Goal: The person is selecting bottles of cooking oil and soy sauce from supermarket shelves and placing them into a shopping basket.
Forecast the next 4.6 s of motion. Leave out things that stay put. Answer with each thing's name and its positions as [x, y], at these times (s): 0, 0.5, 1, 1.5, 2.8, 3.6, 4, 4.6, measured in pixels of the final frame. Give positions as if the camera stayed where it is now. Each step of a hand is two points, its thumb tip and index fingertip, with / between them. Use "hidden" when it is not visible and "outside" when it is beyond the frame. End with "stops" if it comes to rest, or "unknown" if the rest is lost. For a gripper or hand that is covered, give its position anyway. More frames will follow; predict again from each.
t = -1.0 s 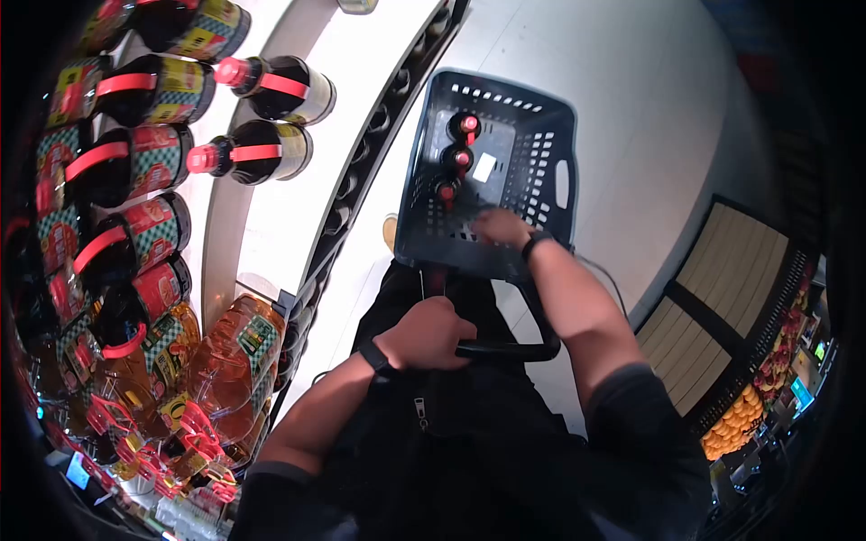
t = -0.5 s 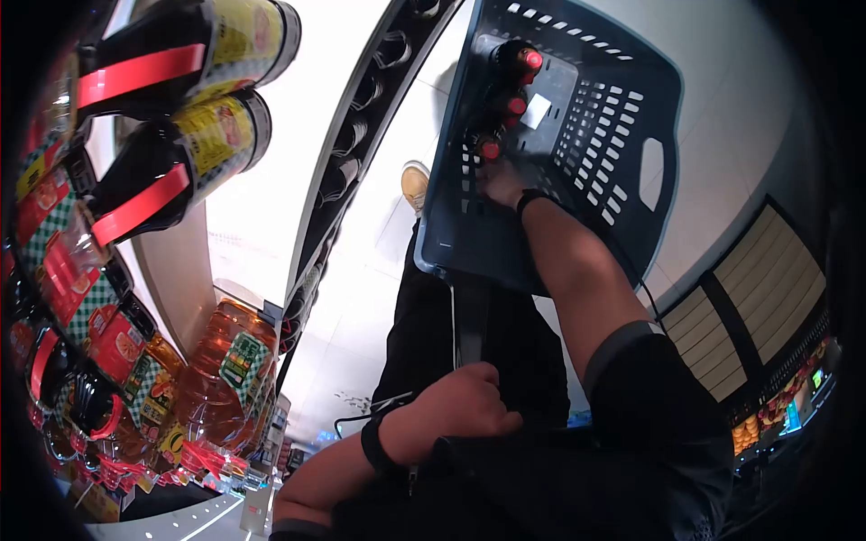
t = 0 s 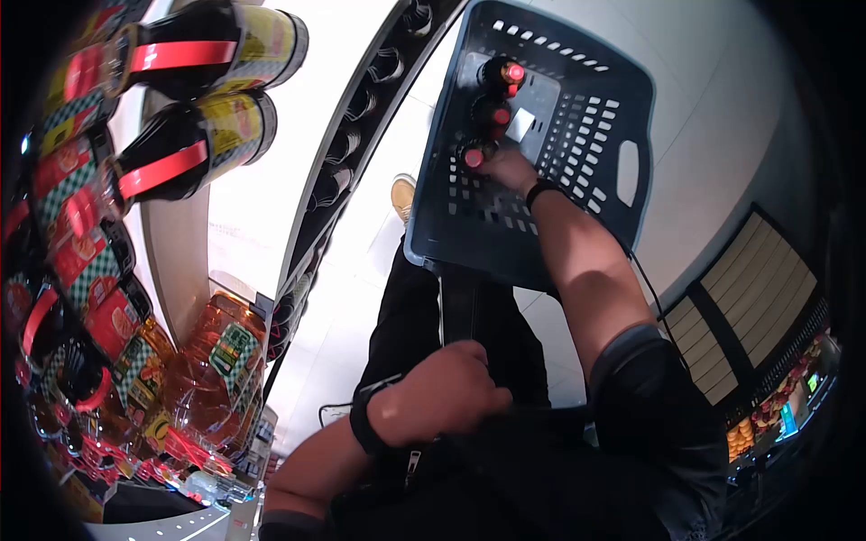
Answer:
dark soy sauce bottle with red cap: [475, 150] [558, 294] [330, 402] [245, 355] [211, 327] stops
dark soy sauce bottle with red cap: [491, 114] [491, 114] [491, 114] [491, 114] [491, 114] [491, 114] [491, 114] [521, 114]
gray plastic shopping basket: [530, 146] [530, 146] [530, 146] [530, 146] [530, 146] [530, 146] [539, 127] [559, 129]
left hand: [482, 411]/[488, 401] [469, 483]/[488, 455] [234, 439]/[295, 457] [225, 385]/[222, 369] [270, 328]/[286, 336] [554, 424]/[525, 423] [547, 376]/[532, 374] [562, 382]/[556, 377]
right hand: [477, 171]/[488, 171] [620, 402]/[603, 406] unknown

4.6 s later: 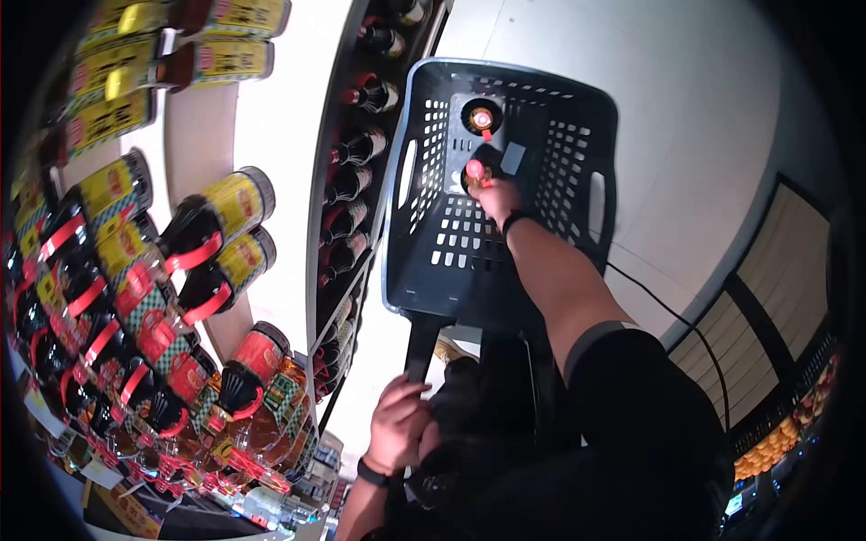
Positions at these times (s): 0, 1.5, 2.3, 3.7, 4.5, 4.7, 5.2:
dark soy sauce bottle with red cap: [479, 174] [260, 349] [236, 336] stops
dark soy sauce bottle with red cap: [482, 116] [482, 116] [482, 116] [482, 116] [482, 116] [465, 117] [474, 173]
gray plastic shopping basket: [501, 189] [477, 198] [477, 198] [477, 198] [490, 180] [482, 177] [492, 176]
left hand: [433, 412]/[430, 409] [256, 383]/[251, 375] [228, 349]/[206, 318] [373, 422]/[379, 393] [428, 399]/[419, 401] [425, 389]/[415, 390] [412, 423]/[404, 425]
right hand: [471, 198]/[483, 200] [248, 424]/[243, 416] [284, 428]/[283, 414] [427, 435]/[440, 423] [468, 162]/[485, 147] [454, 143]/[466, 133] [468, 203]/[482, 204]

